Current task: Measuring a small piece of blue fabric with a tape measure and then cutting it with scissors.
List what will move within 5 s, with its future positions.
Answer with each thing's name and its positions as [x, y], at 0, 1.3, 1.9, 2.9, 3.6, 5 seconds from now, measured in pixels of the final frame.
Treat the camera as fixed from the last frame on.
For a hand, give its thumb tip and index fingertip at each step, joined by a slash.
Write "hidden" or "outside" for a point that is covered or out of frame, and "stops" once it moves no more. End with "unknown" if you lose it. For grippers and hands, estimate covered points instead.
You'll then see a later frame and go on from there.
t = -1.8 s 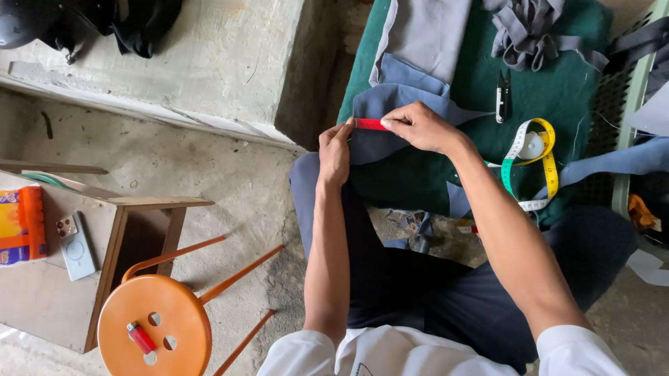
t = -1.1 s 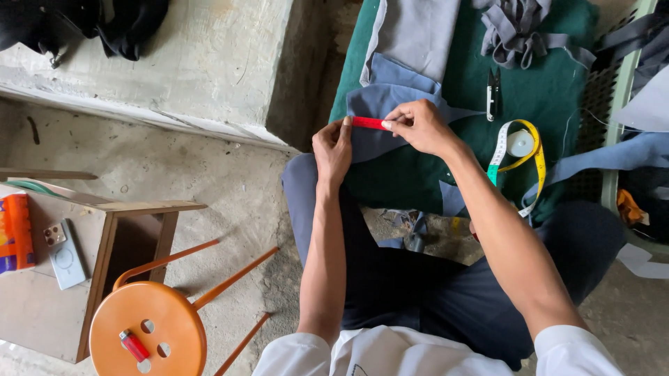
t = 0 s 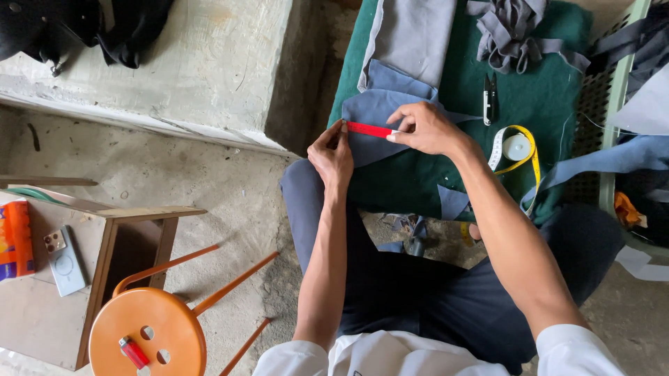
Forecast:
multicolored tape measure: [495, 153] [445, 124] [448, 124] [461, 122] stops
tapered blue fabric piece: [372, 112] [372, 112] [372, 112] [372, 112] [372, 112] [420, 116]
left hand: [344, 126]/[340, 121] [341, 126]/[337, 120] [340, 126]/[337, 120] [341, 126]/[336, 120] [412, 109]/[413, 95] [416, 114]/[417, 105]
right hand: [393, 138]/[388, 125] [447, 123]/[447, 115] [453, 120]/[462, 105] [474, 107]/[473, 105] [472, 107]/[474, 107] [473, 112]/[473, 111]

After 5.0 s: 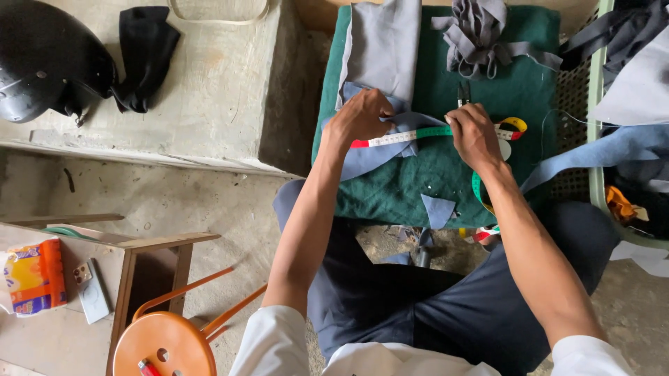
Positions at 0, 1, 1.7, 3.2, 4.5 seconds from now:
multicolored tape measure: [439, 131] [469, 142] stops
tapered blue fabric piece: [397, 127] [428, 117] [422, 164] [424, 151] [428, 149]
left hand: [391, 126]/[392, 117] [418, 98]/[416, 100] [409, 207]/[404, 213] [403, 209]/[396, 205] [395, 208]/[388, 204]
right hand: [449, 118]/[450, 117] [444, 94]/[448, 93] [419, 205]/[421, 207] [397, 178]/[399, 162] [403, 163]/[407, 157]

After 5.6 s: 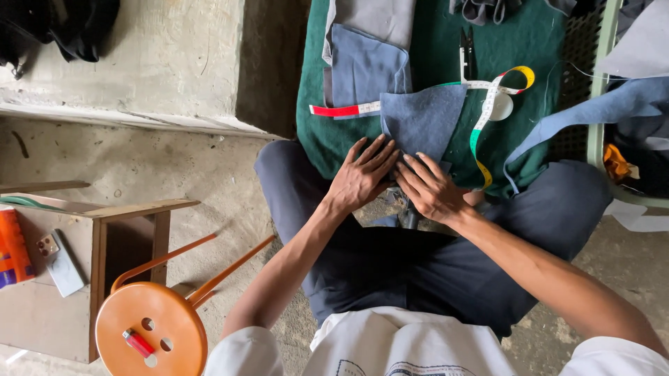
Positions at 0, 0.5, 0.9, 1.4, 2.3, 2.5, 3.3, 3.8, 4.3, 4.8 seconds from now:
tapered blue fabric piece: [422, 121] [418, 129] [416, 154] [423, 162] [418, 145] [415, 139] [413, 141] [403, 160] [427, 161] [421, 175]
left hand: [393, 183]/[400, 152] [401, 171]/[399, 165] [407, 140]/[406, 138] [441, 145]/[425, 145] [429, 151]/[427, 120] [422, 155]/[404, 126] [424, 171]/[419, 131] [426, 177]/[438, 151] [425, 167]/[433, 152] [429, 184]/[439, 170]
right hand: [405, 186]/[394, 175] [409, 167]/[401, 160] [425, 140]/[425, 123] [445, 130]/[451, 101] [433, 140]/[435, 135] [433, 136]/[433, 134] [424, 145]/[422, 145] [413, 158]/[418, 157] [481, 54]/[497, 56] [455, 55]/[474, 54]

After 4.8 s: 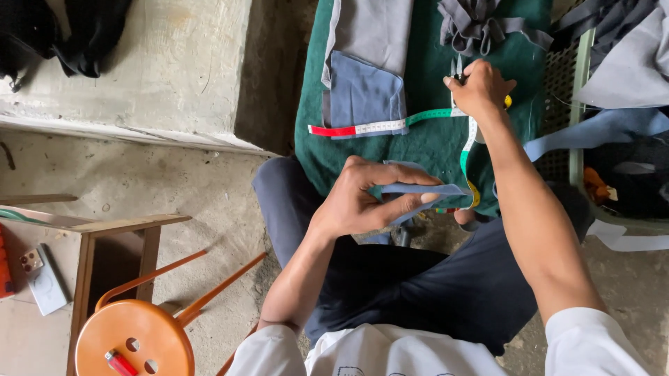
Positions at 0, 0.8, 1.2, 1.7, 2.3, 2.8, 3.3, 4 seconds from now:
tapered blue fabric piece: [420, 189] [416, 195] [415, 198] [418, 199] [427, 201] [423, 205] stops
small thread snips: [456, 78] [477, 211] [483, 220] [510, 213] [478, 223] [465, 221] [459, 216] [460, 218]
left hand: [428, 197]/[436, 184] [425, 202]/[432, 191] [422, 204]/[432, 191] [421, 209]/[433, 192] [416, 222]/[431, 201] [420, 221]/[435, 199] stops
right hand: [446, 80]/[464, 79] [446, 208]/[441, 180] [451, 202]/[449, 195] [519, 211]/[482, 182] [511, 210]/[487, 197] [498, 209]/[481, 202] [491, 205]/[498, 226] [489, 202]/[509, 229]

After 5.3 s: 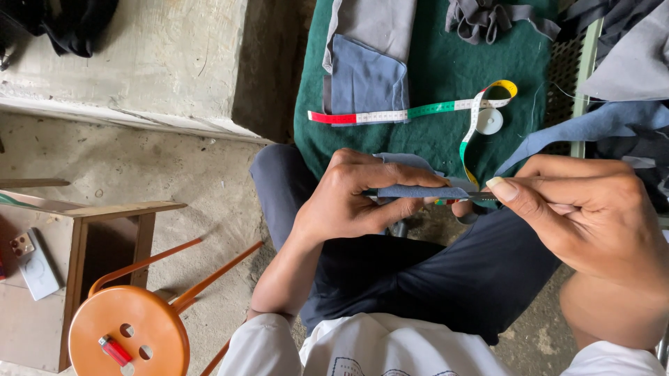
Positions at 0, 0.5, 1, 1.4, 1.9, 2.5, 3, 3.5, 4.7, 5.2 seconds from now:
tapered blue fabric piece: [426, 191] [425, 190] [421, 190] [416, 186] [416, 178] [428, 184] [436, 193] stops
small thread snips: [484, 195] [482, 194] [482, 196] [513, 183] [512, 185] [520, 209] [529, 200] [512, 205] [505, 200] [502, 199]
left hand: [426, 200]/[437, 182] [423, 202]/[435, 179] [423, 199]/[437, 180] [416, 192]/[433, 173] [440, 193]/[444, 164] [462, 207]/[454, 143] [476, 222]/[471, 161] [477, 229]/[478, 162] [481, 223]/[477, 156] [479, 222]/[474, 154]
right hand: [498, 185]/[519, 216] [498, 184]/[511, 205] [497, 182]/[524, 217] [532, 167]/[505, 186] [463, 191]/[474, 199] [470, 205]/[489, 226] [542, 203]/[511, 182] [526, 203]/[513, 204] [517, 195]/[534, 215] [511, 190]/[566, 238]

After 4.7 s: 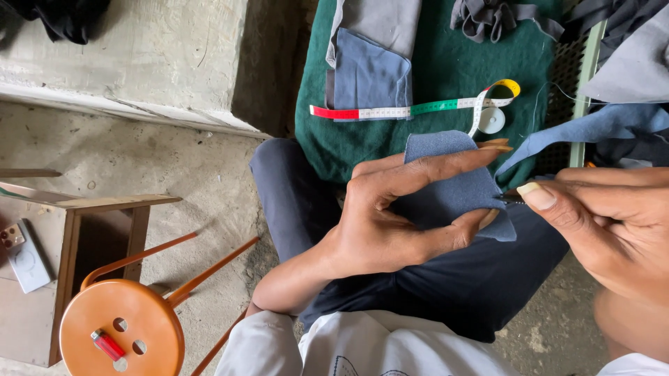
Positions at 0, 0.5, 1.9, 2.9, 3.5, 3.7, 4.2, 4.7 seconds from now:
tapered blue fabric piece: [454, 190] [452, 189] [452, 187] [453, 188] [449, 203] [449, 199] stops
left hand: [493, 220]/[491, 151] [492, 218]/[489, 149] [493, 218]/[490, 141] [494, 223]/[492, 147] [482, 229]/[496, 191] [482, 225]/[494, 182] [486, 225]/[496, 181] [488, 225]/[494, 178]
right hand: [526, 193]/[542, 213] [522, 187]/[575, 236] [525, 189]/[535, 215] [519, 190]/[527, 210] [513, 197]/[518, 204] [514, 195]/[515, 191] [516, 192]/[512, 205] [514, 192]/[516, 196]

